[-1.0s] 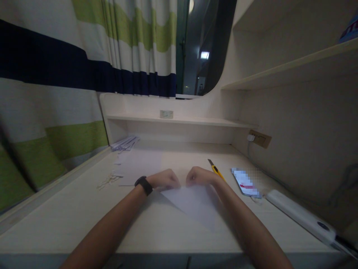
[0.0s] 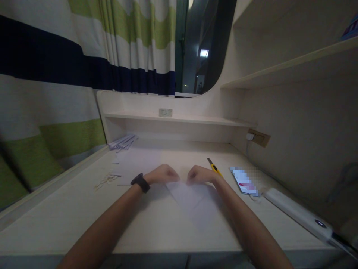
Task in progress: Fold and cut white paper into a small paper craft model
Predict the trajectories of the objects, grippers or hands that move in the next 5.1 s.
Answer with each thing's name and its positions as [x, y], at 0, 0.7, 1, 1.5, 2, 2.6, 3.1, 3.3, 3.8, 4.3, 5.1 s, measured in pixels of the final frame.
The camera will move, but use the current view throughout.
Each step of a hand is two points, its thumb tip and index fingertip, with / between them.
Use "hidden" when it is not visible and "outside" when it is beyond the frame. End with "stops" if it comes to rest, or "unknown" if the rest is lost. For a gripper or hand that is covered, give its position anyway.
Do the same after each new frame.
folded white paper: [191, 197] [189, 201] [180, 195] [175, 186] [184, 197] [201, 193] [190, 201] [188, 199] [182, 195] [177, 160] [180, 168]
left hand: [178, 180]/[176, 183] [177, 181]/[176, 184] [170, 177]/[167, 180] [168, 177]/[165, 180] [174, 183]/[173, 186] [165, 180]/[163, 184] [183, 186]/[179, 190] [180, 185]/[178, 188] [172, 181]/[171, 184] [170, 159]/[170, 161] [169, 160]/[167, 161]
right hand: [190, 184]/[188, 185] [190, 184]/[188, 185] [195, 182]/[194, 183] [193, 172]/[191, 174] [187, 183]/[186, 184] [201, 179]/[200, 180] [190, 184]/[188, 185] [191, 183]/[188, 183] [197, 178]/[195, 179] [203, 151]/[200, 152] [185, 168]/[184, 168]

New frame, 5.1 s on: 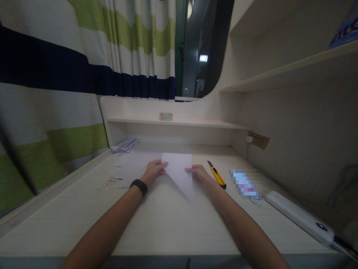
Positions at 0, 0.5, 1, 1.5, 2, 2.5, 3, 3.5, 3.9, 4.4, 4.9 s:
folded white paper: [180, 170] [183, 175] [186, 181] [187, 182] [188, 183] [188, 184] [187, 184] [180, 173] [172, 173] [179, 180] [180, 178]
left hand: [169, 162]/[167, 164] [174, 172]/[172, 173] [176, 177]/[175, 179] [177, 178]/[176, 180] [177, 178]/[178, 177] [175, 177]/[177, 175] [174, 172]/[176, 166] [176, 164]/[179, 166] [174, 162]/[172, 167] [182, 172]/[180, 173] [180, 173]/[178, 174]
right hand: [185, 171]/[184, 170] [187, 173]/[186, 173] [190, 180]/[188, 177] [192, 181]/[189, 176] [192, 180]/[189, 176] [192, 180]/[188, 175] [193, 178]/[188, 172] [193, 177]/[187, 167] [182, 181]/[181, 165] [185, 174]/[185, 177] [182, 178]/[183, 181]

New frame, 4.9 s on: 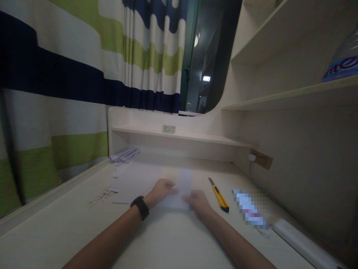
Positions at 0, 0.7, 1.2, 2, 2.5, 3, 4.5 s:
folded white paper: [180, 196] [179, 198] [177, 194] [187, 188] [186, 190] [186, 195] [182, 206]
left hand: [180, 191]/[178, 191] [180, 192]/[176, 194] [178, 192]/[176, 192] [181, 187]/[181, 189] [183, 189]/[184, 191] [183, 191]/[179, 199] [187, 194]/[186, 197]
right hand: [182, 196]/[183, 199] [185, 193]/[184, 198] [183, 201]/[183, 202] [189, 189]/[188, 185] [189, 189]/[188, 185] [193, 185]/[193, 185] [191, 185]/[190, 192]

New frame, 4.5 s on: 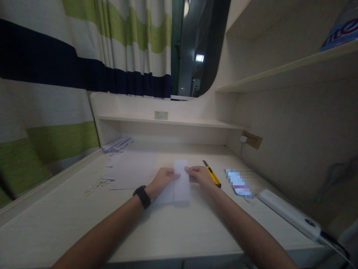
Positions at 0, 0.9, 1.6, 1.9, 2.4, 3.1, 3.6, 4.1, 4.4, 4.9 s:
folded white paper: [177, 187] [178, 191] [176, 188] [174, 186] [174, 184] [172, 182] [172, 180] [170, 179] [169, 177] [169, 175]
left hand: [182, 175]/[181, 178] [182, 181]/[182, 182] [180, 179]/[180, 179] [178, 177]/[178, 177] [177, 173]/[177, 175] [175, 171]/[175, 174] [174, 169]/[173, 173] [173, 168]/[171, 171] [171, 167]/[170, 170] [169, 165]/[168, 168]
right hand: [186, 168]/[185, 174] [188, 167]/[188, 172] [183, 171]/[186, 179] [182, 172]/[185, 180] [182, 172]/[184, 179] [181, 175]/[183, 181] [182, 174]/[182, 179] [180, 173]/[183, 181] [180, 174]/[182, 180] [181, 176]/[180, 177]

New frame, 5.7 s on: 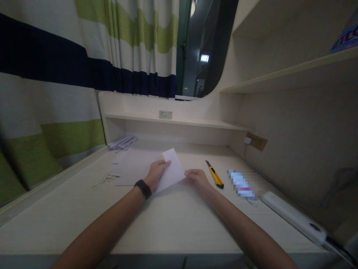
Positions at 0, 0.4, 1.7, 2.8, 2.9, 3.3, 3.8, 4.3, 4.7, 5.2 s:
folded white paper: [172, 173] [171, 172] [175, 181] [181, 172] [182, 176] [178, 194] [177, 190] [177, 189] [173, 194] [172, 198]
left hand: [172, 162]/[171, 166] [172, 162]/[170, 166] [178, 170]/[177, 173] [177, 177]/[173, 182] unknown
right hand: [185, 174]/[184, 175] [185, 176]/[185, 176] [183, 178]/[186, 179] [192, 167]/[190, 166] [192, 168]/[190, 168] [183, 181]/[184, 183] [184, 179]/[185, 182] [186, 179]/[186, 182] [184, 184]/[184, 187] [184, 188]/[185, 190]

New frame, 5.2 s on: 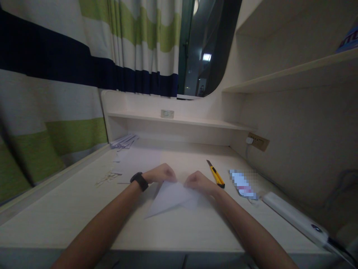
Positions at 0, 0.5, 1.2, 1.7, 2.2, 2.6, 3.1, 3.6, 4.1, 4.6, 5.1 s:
folded white paper: [173, 197] [169, 192] [168, 191] [175, 191] [175, 203] [179, 202] [185, 191] [175, 196] [173, 193] [176, 185] [185, 188]
left hand: [177, 181]/[176, 183] [172, 177]/[170, 179] [169, 176]/[167, 178] [176, 176]/[174, 179] [181, 186]/[179, 188] [179, 186]/[178, 188] [172, 176]/[171, 180] [178, 181]/[176, 183] [175, 180]/[173, 182] [175, 174]/[172, 179] [177, 181]/[175, 185]
right hand: [185, 186]/[186, 189] [189, 185]/[189, 187] [195, 185]/[194, 187] [188, 180]/[189, 183] [185, 187]/[186, 188] [191, 186]/[189, 186] [197, 181]/[196, 181] [192, 184]/[191, 185] [198, 183]/[196, 184] [194, 171]/[192, 172] [194, 169]/[195, 172]

